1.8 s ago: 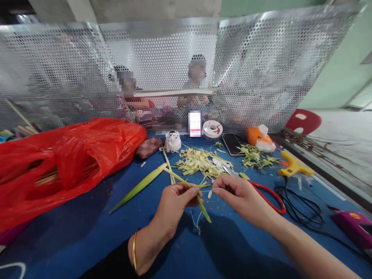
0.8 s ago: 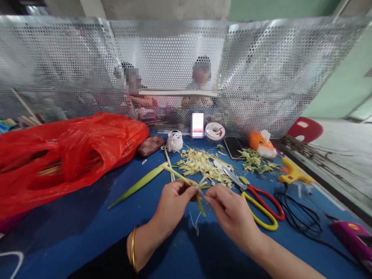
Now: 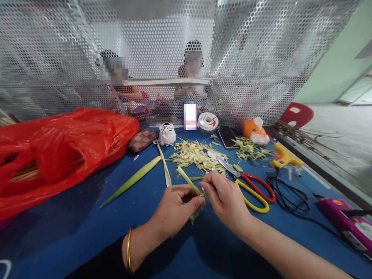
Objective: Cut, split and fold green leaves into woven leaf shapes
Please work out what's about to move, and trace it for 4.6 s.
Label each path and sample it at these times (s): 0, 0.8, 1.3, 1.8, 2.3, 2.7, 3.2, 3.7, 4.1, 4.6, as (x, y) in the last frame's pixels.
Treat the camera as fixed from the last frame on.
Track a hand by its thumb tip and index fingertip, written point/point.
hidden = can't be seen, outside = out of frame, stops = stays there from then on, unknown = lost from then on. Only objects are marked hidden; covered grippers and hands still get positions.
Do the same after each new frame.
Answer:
folded green leaf piece tied with thread: (199, 195) (194, 186) (195, 192) (200, 194) (203, 205) (190, 182) (189, 186) (190, 186) (190, 187) (200, 205)
left hand: (203, 199)/(205, 204) (194, 188)/(196, 189) (201, 193)/(200, 197) (204, 199)/(204, 199) (199, 201)/(207, 198) (192, 183)/(191, 184) (194, 184)/(191, 184) (196, 185)/(194, 186) (196, 188)/(194, 187) (205, 209)/(206, 213)
right hand: (205, 183)/(205, 190) (196, 186)/(199, 193) (205, 189)/(201, 194) (204, 184)/(206, 189) (198, 186)/(204, 194) (196, 185)/(204, 195) (202, 192)/(199, 200) (202, 194)/(200, 202) (202, 200)/(200, 211) (205, 182)/(208, 191)

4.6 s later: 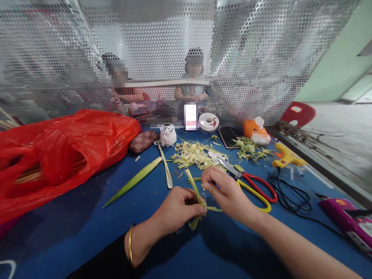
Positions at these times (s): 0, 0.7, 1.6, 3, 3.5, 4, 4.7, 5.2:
folded green leaf piece tied with thread: (201, 205) (189, 183) (192, 192) (191, 185) (192, 189) (195, 200) (211, 210) (198, 209)
left hand: (207, 210)/(207, 214) (193, 184)/(194, 184) (197, 193)/(200, 197) (198, 187)/(196, 187) (191, 187)/(191, 185) (189, 193)/(197, 195) (198, 199)/(201, 202) (200, 209)/(197, 204)
right hand: (206, 183)/(209, 191) (202, 192)/(198, 200) (204, 195)/(204, 204) (201, 189)/(203, 198) (205, 188)/(210, 193) (202, 194)/(199, 191) (209, 201)/(215, 208) (202, 208)/(200, 209)

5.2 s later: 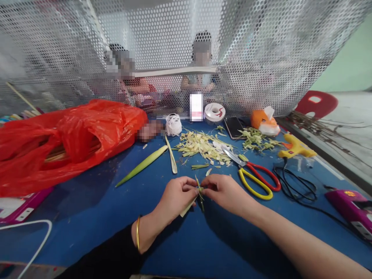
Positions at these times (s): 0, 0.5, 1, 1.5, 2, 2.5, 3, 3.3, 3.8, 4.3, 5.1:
left hand: (201, 191)/(199, 187) (192, 192)/(197, 188) (200, 194)/(199, 195) (197, 178)/(196, 181) (199, 179)/(197, 181) (200, 183)/(200, 183) (202, 181)/(201, 181) (203, 182)/(200, 185) (201, 182)/(197, 181) (202, 183)/(198, 182) (203, 179)/(195, 179)
right hand: (204, 191)/(201, 191) (205, 190)/(203, 192) (205, 190)/(204, 192) (205, 190)/(203, 192) (211, 187)/(206, 189) (200, 176)/(204, 183) (199, 176)/(203, 183) (197, 177)/(198, 184) (205, 179)/(201, 182) (205, 178)/(204, 183) (207, 180)/(204, 178)

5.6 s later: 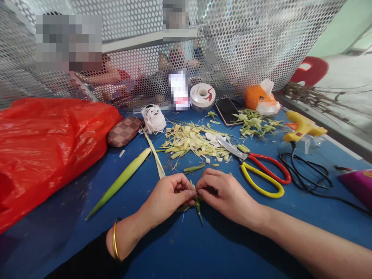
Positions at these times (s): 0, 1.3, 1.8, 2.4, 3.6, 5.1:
left hand: (201, 193)/(191, 193) (190, 193)/(196, 191) (191, 196)/(198, 193) (189, 199)/(198, 197) (191, 193)/(197, 196) (190, 187)/(192, 195)
right hand: (202, 190)/(200, 196) (204, 188)/(195, 187) (204, 190)/(194, 195) (206, 188)/(203, 196) (205, 186)/(206, 192) (211, 193)/(210, 196)

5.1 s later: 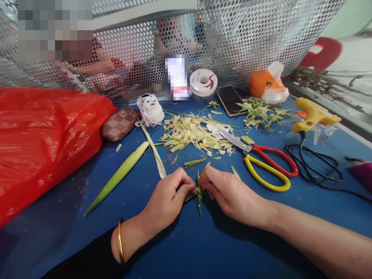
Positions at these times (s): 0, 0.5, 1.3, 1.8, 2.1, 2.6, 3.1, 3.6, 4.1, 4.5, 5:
folded green leaf piece tied with thread: (198, 192) (190, 194) (192, 191) (193, 191) (193, 191) (193, 192) (195, 196) (199, 191) stops
left hand: (190, 182)/(192, 190) (186, 181)/(187, 189) (187, 182)/(187, 190) (187, 182)/(188, 188) (191, 183)/(188, 184) (188, 185)/(198, 187) (189, 186)/(195, 194) (194, 185)/(194, 189) (196, 184)/(194, 189) (194, 181)/(194, 186) (194, 180)/(193, 186)
right hand: (212, 188)/(212, 191) (209, 179)/(208, 187) (205, 178)/(203, 188) (203, 179)/(205, 187) (201, 180)/(204, 187) (195, 181)/(197, 191) (195, 182)/(192, 188) (205, 174)/(200, 178) (203, 180)/(199, 186) (206, 176)/(203, 182) (203, 179)/(201, 186)

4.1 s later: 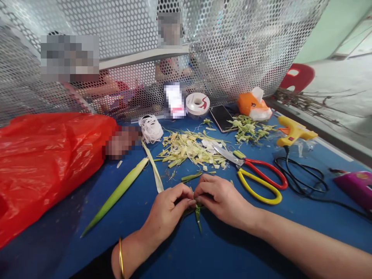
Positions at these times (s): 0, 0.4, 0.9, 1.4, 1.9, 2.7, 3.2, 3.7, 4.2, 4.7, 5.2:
folded green leaf piece tied with thread: (197, 208) (198, 206) (198, 209) (197, 206) (198, 204) (199, 210) (199, 211) (199, 210) (202, 203) (198, 199) (196, 207)
left hand: (193, 200)/(192, 204) (192, 196)/(192, 202) (192, 196)/(191, 201) (194, 197)/(190, 200) (193, 199)/(194, 197) (190, 204)/(196, 197) (191, 204)/(198, 200) (189, 203)/(198, 200) (190, 210)/(203, 208) (186, 195)/(192, 187) (192, 197)/(196, 192)
right hand: (201, 195)/(197, 201) (203, 191)/(200, 197) (200, 195)/(199, 201) (205, 203)/(202, 209) (203, 193)/(196, 192) (200, 195)/(191, 191) (202, 195)/(199, 200) (202, 195)/(198, 203) (212, 184)/(209, 193) (202, 190)/(208, 196) (199, 197)/(204, 206)

